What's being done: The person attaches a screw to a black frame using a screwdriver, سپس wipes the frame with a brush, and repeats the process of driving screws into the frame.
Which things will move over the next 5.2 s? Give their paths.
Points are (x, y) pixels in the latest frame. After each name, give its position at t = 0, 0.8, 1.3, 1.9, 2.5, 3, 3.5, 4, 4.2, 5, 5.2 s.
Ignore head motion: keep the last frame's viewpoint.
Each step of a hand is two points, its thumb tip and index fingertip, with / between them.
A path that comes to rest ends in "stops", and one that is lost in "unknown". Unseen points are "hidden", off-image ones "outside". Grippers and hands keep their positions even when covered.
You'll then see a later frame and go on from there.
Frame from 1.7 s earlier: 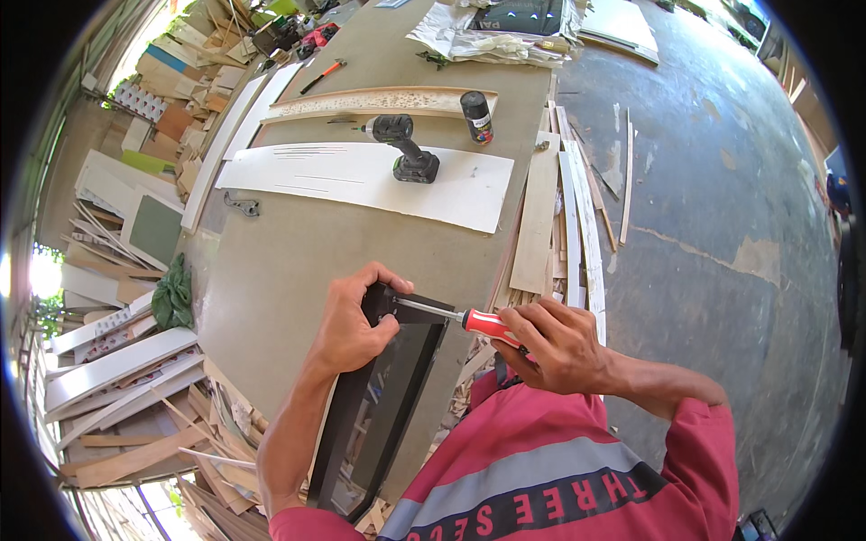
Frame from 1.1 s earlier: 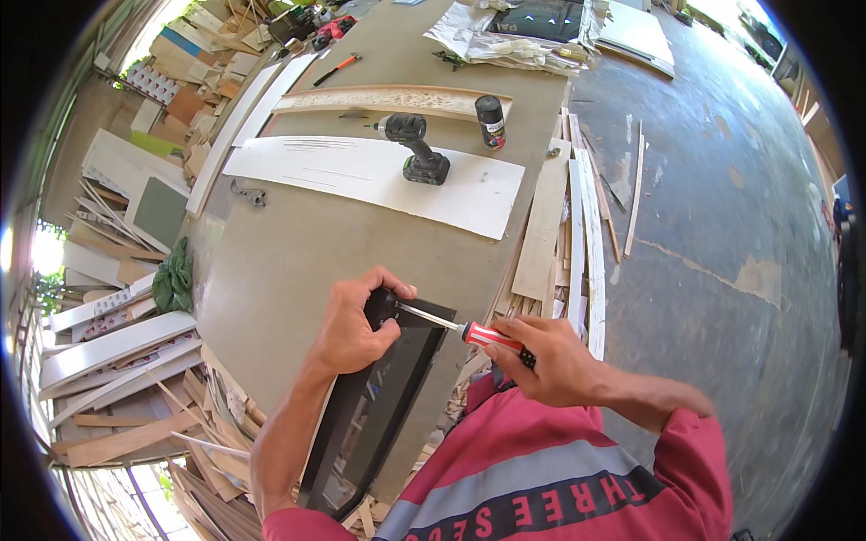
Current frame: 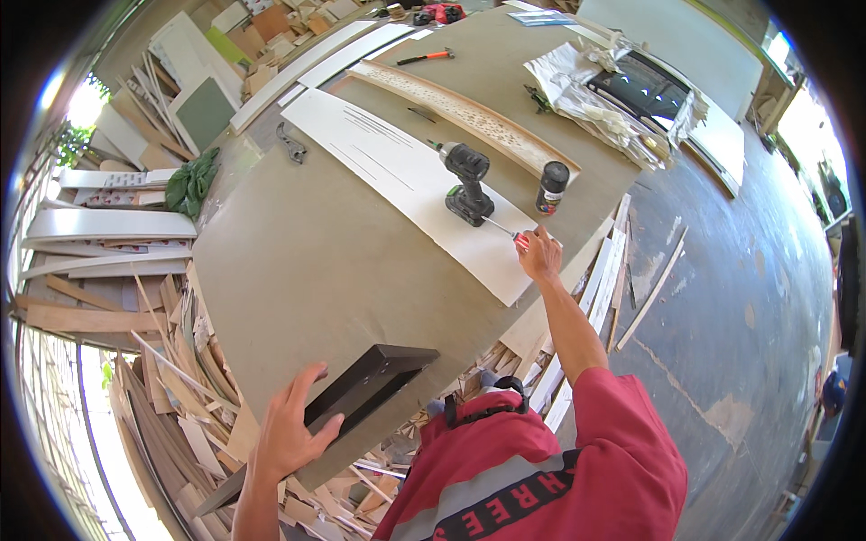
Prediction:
red flag-patterned screwdriver: (518, 239) (525, 236) (525, 247) (489, 330) (426, 411) (496, 365) (500, 312) (422, 497) outside outside outside
left hand: (338, 420)/(322, 367) (323, 448)/(291, 403) (308, 455)/(271, 416) (312, 449)/(260, 423) (395, 477)/(386, 472) (291, 515)/(292, 515) outside/(187, 539) (173, 529)/(167, 516) (183, 534)/(182, 524) (236, 537)/(241, 531) (233, 539)/(239, 534)
right hand: (518, 247)/(524, 238) (528, 242)/(530, 237) (526, 253)/(527, 245) (454, 336)/(456, 327) (416, 458)/(418, 434) (466, 359)/(472, 350) (488, 314)/(498, 318) (412, 504)/(426, 479) outside outside outside

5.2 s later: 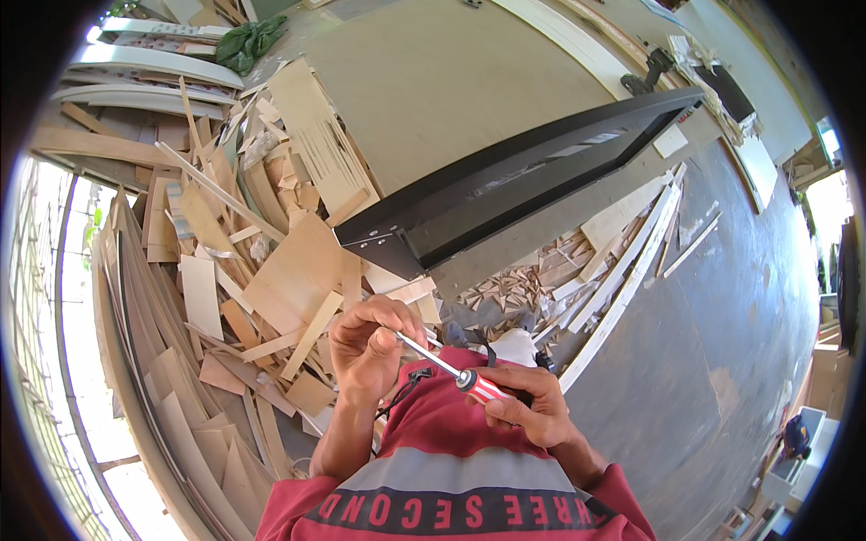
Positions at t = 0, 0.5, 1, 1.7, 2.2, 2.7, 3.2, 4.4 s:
red flag-patterned screwdriver: (471, 383) (463, 376) (463, 368) (449, 335) (439, 327) (432, 328) (435, 336) (446, 331)
small silver screw: (398, 334) (395, 318) (389, 299) (393, 253) (383, 245) stops
left hand: (383, 335)/(396, 324) (381, 318)/(396, 310) (391, 321)/(406, 304) (337, 267)/(415, 193) (277, 197)/(399, 222) (285, 206)/(406, 228) (297, 213)/(419, 233) (301, 215)/(421, 230)
right hand: (489, 405)/(471, 375) (475, 403)/(474, 361) (473, 397)/(479, 356) (464, 369)/(463, 328) (454, 361)/(452, 322) (456, 350)/(445, 347) (449, 352)/(449, 352) (444, 366)/(477, 346)

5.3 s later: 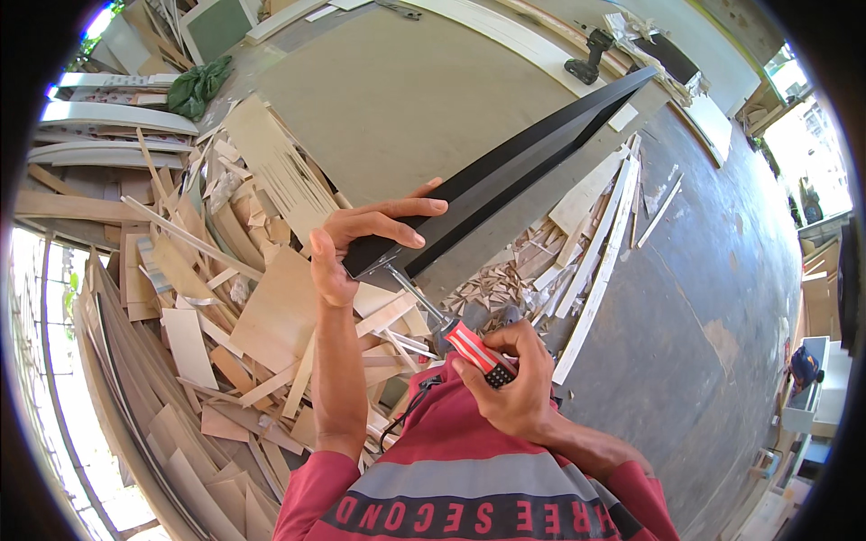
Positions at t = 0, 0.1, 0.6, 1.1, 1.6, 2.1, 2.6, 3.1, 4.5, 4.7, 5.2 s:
red flag-patterned screwdriver: (456, 333) (462, 330) (456, 331) (451, 333) (448, 338) (444, 332) (434, 328) (432, 324) (426, 327) (420, 332) (420, 335)
small silver screw: (388, 265) (394, 265) (391, 267) (387, 266) (386, 262) (385, 261) (377, 253) stops
left hand: (297, 234)/(420, 246) (301, 236)/(423, 248) (302, 240)/(423, 248) (306, 239)/(419, 245) (312, 241)/(424, 247) (308, 232)/(417, 243) (301, 225)/(411, 236) (290, 222)/(403, 232) (286, 216)/(398, 230) (289, 215)/(398, 232) (273, 225)/(393, 237)
right hand: (468, 359)/(486, 337) (470, 357)/(493, 344) (469, 356)/(478, 352) (462, 360)/(474, 345) (459, 365)/(473, 353) (460, 355)/(458, 355) (450, 352)/(449, 357) (452, 340)/(442, 357) (435, 350)/(441, 346) (429, 351)/(419, 359) (444, 341)/(414, 362)

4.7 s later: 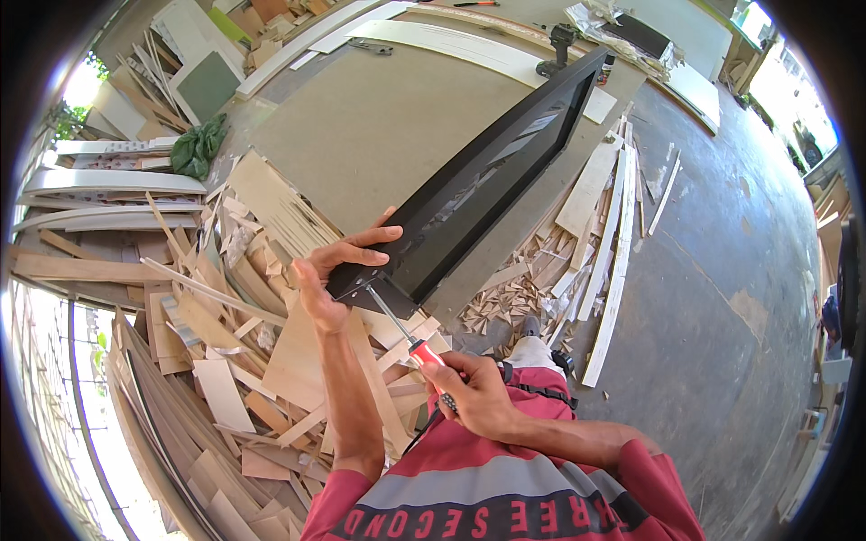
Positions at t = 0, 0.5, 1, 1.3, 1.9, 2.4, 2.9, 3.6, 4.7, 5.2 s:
red flag-patterned screwdriver: (421, 352) (420, 354) (416, 356) (420, 349) (520, 300) (591, 146) (567, 146) (613, 189) (468, 318) (482, 357)
black frame with glass panel: (476, 177) (476, 177) (475, 178) (491, 175) (490, 171) (493, 169) (478, 182) (492, 167) (460, 183) (460, 183)
left hand: (283, 262)/(381, 263) (271, 272)/(378, 269) (261, 285)/(370, 272) (271, 291)/(370, 268) (259, 315)/(309, 298) (247, 337)/(281, 315) (233, 355)/(263, 325) (249, 335)/(287, 293) (424, 369)/(420, 366) (369, 358)/(354, 344)
right hand: (429, 367)/(425, 377) (443, 356)/(418, 380) (435, 357)/(417, 384) (442, 354)/(418, 378) (520, 309)/(509, 300) (586, 151)/(588, 156) (569, 152)/(573, 154) (593, 181)/(586, 180) (438, 360)/(430, 368) (501, 385)/(470, 340)

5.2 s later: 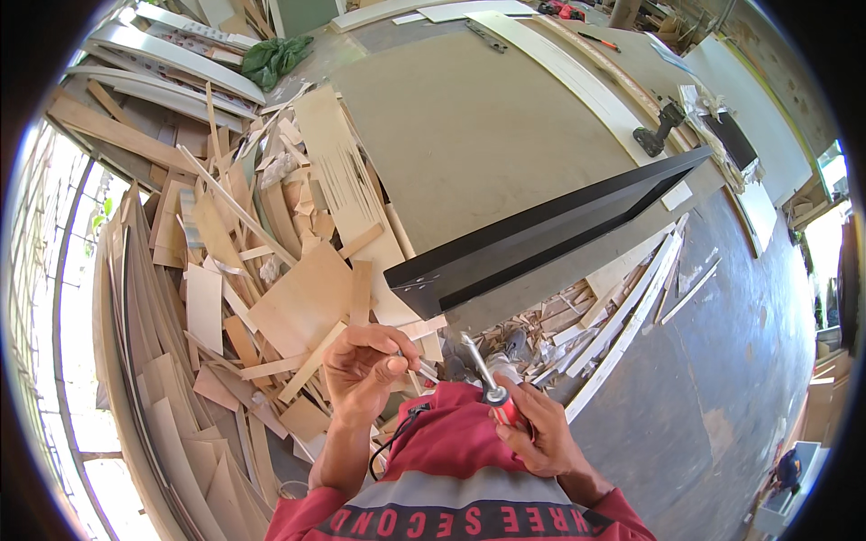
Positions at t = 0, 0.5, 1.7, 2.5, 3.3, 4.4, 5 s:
red flag-patterned screwdriver: (498, 398) (474, 402) (466, 408) (462, 411) (451, 381) (447, 385) (455, 384)
small silver screw: (405, 362) (393, 362) (385, 369) (399, 344) (407, 296) (412, 297) (415, 298)
left hand: (400, 367)/(390, 346) (388, 366)/(385, 353) (380, 373)/(382, 363) (317, 348)/(355, 321) (344, 246)/(449, 273) (357, 254)/(456, 277) (361, 258)/(461, 278)
right hand: (503, 428)/(494, 379) (491, 427)/(483, 383) (487, 426)/(479, 395) (474, 439)/(471, 403) (461, 406)/(449, 385) (467, 393)/(443, 407) (465, 410)/(466, 404)

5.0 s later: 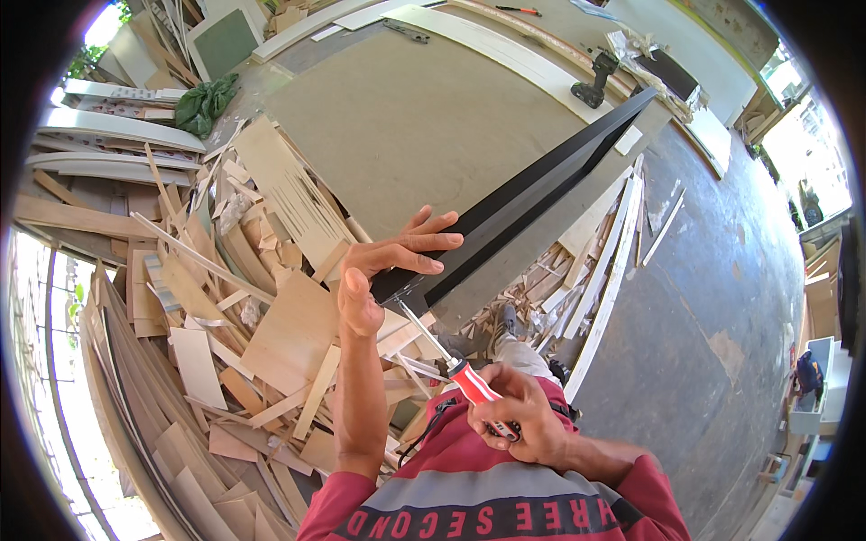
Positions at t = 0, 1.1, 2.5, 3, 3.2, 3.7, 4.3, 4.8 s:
red flag-patterned screwdriver: (461, 375) (461, 372) (470, 357) (474, 353) (459, 362) (464, 365) (460, 365) (469, 356)
right hand: (479, 397)/(478, 391) (485, 386)/(465, 408) (481, 387)/(494, 373) (477, 386)/(487, 370) (488, 367)/(465, 391) (470, 395)/(480, 363) (467, 389)/(466, 374) (480, 381)/(497, 366)

